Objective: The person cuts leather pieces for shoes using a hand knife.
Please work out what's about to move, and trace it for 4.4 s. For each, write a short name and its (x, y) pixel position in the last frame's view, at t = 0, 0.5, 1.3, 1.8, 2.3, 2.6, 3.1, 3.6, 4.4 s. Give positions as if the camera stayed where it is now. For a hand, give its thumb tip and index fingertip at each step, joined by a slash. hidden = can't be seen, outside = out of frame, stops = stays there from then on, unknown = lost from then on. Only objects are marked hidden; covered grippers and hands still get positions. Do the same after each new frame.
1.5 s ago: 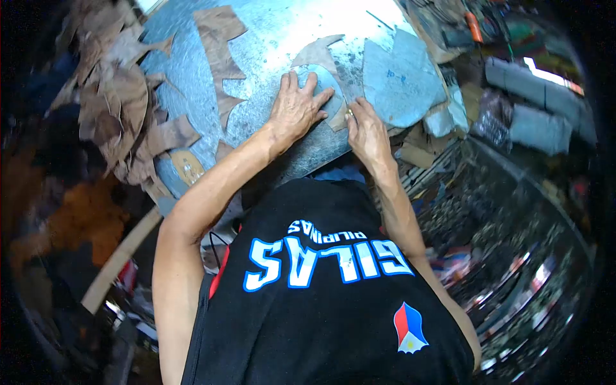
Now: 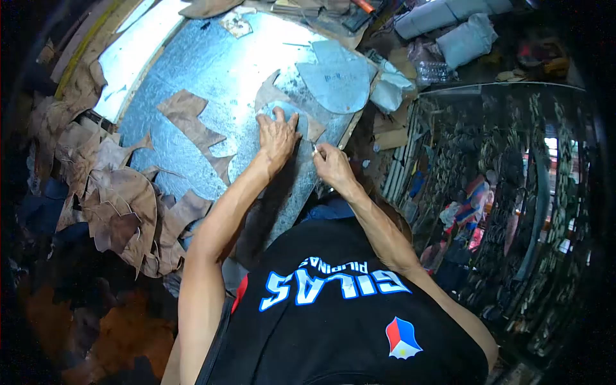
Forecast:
metal hand knife: (315, 150) (352, 112) (354, 64) outside (315, 33) (312, 124) (243, 139) (231, 143) (282, 151)
small rounded grey template: (290, 116) (290, 116) (308, 78) (324, 4) outside stops
small rounded brown leather piece: hidden hidden (330, 67) (314, 6) hidden hidden hidden hidden hidden
thin curved leather offcut: (269, 92) (293, 96) hidden hidden hidden hidden hidden hidden hidden
long jagged leather strip: (195, 127) (195, 127) (195, 127) (195, 127) (195, 127) (188, 122) (242, 155) (248, 153) (237, 169)
small triangular leather scrap: (238, 204) (238, 204) (238, 204) (238, 204) (238, 204) (238, 204) (265, 199) (240, 210) (240, 210)
left hand: (297, 133)/(294, 114) (295, 133)/(290, 117) (300, 66)/(294, 67) (325, 50)/(298, 48) (229, 164)/(213, 169) (210, 152)/(201, 165) (251, 180)/(246, 186) (224, 152)/(202, 143) (212, 174)/(209, 177)
right hand: (314, 151)/(316, 148) (338, 115)/(337, 115) (343, 64)/(336, 56) outside (307, 38)/(300, 35) (307, 133)/(300, 124) (248, 139)/(235, 137) (234, 141)/(228, 139) (284, 157)/(286, 152)

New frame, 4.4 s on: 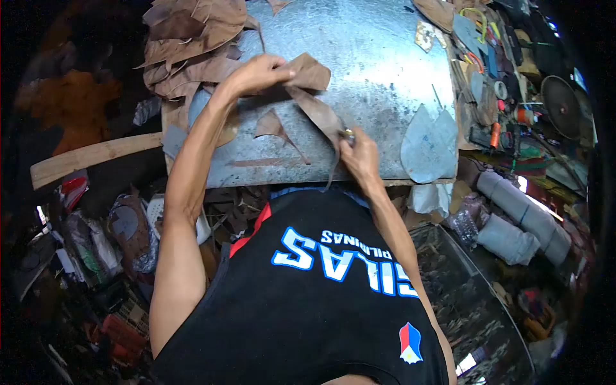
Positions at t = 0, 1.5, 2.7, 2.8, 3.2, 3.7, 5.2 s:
metal hand knife: (347, 135) (469, 220) (447, 39) (444, 38) (441, 38) (479, 40) (467, 5)
long jagged leather strip: (313, 101) (460, 206) hidden hidden hidden hidden hidden
spade-shaped brown leather uppers: (435, 12) (435, 12) (431, 5) (427, 3) (417, 0) stops
left hand: (292, 80)/(284, 79) (456, 203)/(464, 181) (396, 66)/(385, 47) (396, 67)/(385, 47) stops
right hand: (344, 139)/(348, 138) (465, 215)/(465, 213) (449, 31)/(449, 26) (445, 30)/(445, 24) (437, 25)/(438, 23) (472, 39)/(477, 43) (464, 2)/(467, 5)

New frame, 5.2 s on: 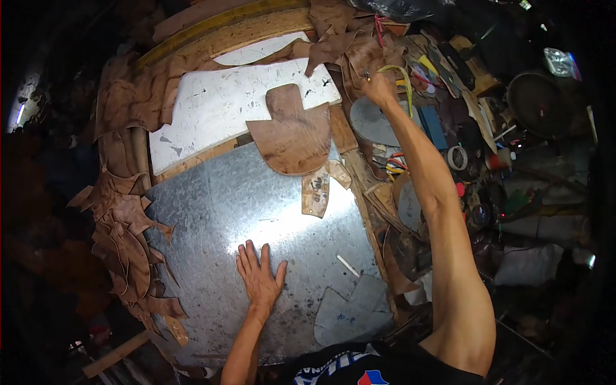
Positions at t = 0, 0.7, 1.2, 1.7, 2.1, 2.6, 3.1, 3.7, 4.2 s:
metal hand knife: (367, 77) (376, 17) (441, 242) (304, 334) (293, 338) (302, 339) (346, 324) (339, 201) (373, 201)
large curved brown leather piece: (351, 48) (336, 17) (161, 304) (224, 299) (231, 298) (248, 298) (238, 288) stops
worn tan V-shaped template: (319, 188) (319, 188) (319, 188) (319, 188) (319, 188) (319, 188) (319, 188) (319, 188) (329, 179)
left hand: (282, 264)/(264, 245) (284, 264)/(265, 245) (263, 266)/(220, 246) unknown
right hand: (361, 78)/(367, 77) outside unknown

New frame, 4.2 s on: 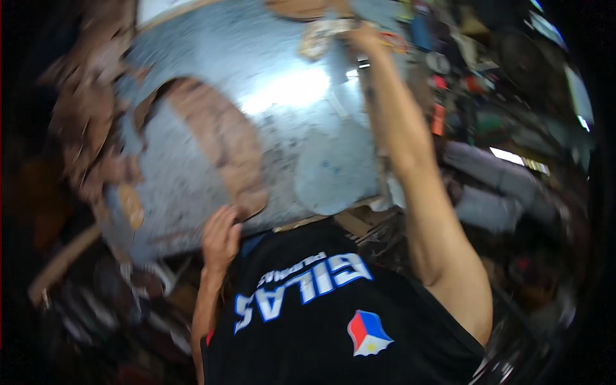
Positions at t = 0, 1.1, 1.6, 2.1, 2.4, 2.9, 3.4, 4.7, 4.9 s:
metal hand knife: (362, 62) (327, 185) (411, 163) (434, 132) (397, 156) (293, 189) (295, 195) stops
worn tan V-shaped template: (322, 35) (273, 153) (376, 125) (429, 90) (421, 89) stops
left hand: (239, 226)/(235, 213) (242, 191)/(244, 172) (278, 161)/(273, 140) (250, 165)/(248, 144) (233, 168)/(230, 153) (147, 229)/(142, 224) (122, 235)/(101, 242) (109, 218)/(100, 229) (113, 216)/(102, 232)
right hand: (335, 38)/(348, 41) (313, 174)/(312, 168) (404, 148)/(401, 142) (441, 116)/(441, 115) (394, 145)/(390, 138) (279, 190)/(277, 183) (281, 186)/(281, 179) (279, 190)/(278, 183) (278, 191)/(276, 184)

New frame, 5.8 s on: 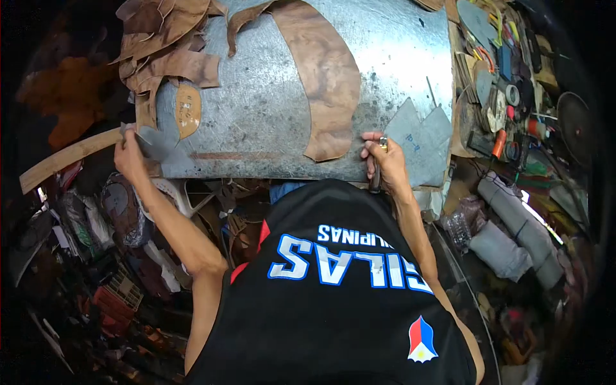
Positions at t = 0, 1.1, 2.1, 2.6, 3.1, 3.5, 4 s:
metal hand knife: (380, 154) (372, 90) (376, 88) (432, 91) (412, 103) (469, 111) hidden
grey V-shaped template: (156, 142) (331, 94) (331, 90) (405, 40) stops
left hand: (134, 124)/(130, 134) (318, 123)/(309, 96) (317, 117)/(305, 84) (181, 127)/(159, 119) (213, 120)/(199, 100) (197, 119)/(183, 105) (246, 120)/(234, 96)
right hand: (367, 143)/(362, 137) (359, 78)/(358, 74) (369, 87)/(368, 81) (436, 68)/(434, 67) (419, 80)/(418, 77) (462, 103)/(463, 104) (474, 81)/(486, 89)

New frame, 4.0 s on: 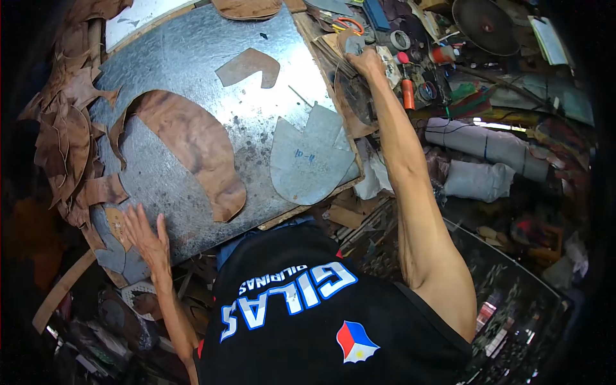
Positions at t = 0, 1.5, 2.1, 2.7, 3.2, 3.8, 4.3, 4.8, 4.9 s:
metal hand knife: hidden (242, 173) (256, 202) (259, 202) (253, 203) (264, 194) (216, 200) (219, 204) (219, 205)
small rounded grey template: (352, 44) (220, 183) (220, 184) (220, 183) (221, 184) (223, 183) (223, 176) stops
left hand: (157, 216)/(138, 204) (220, 201)/(187, 173) (219, 201)/(190, 174) (224, 203)/(189, 175) (224, 203)/(192, 174) (223, 204)/(213, 190) (247, 183)/(237, 164) (252, 187)/(230, 168) (250, 188)/(233, 165)
right hand: (344, 55)/(363, 54) (236, 180)/(232, 163) (250, 203)/(245, 185) (250, 202)/(246, 184) (251, 204)/(245, 185) (263, 201)/(262, 185) (220, 207)/(218, 195) (205, 193)/(204, 181) (208, 196)/(205, 182)

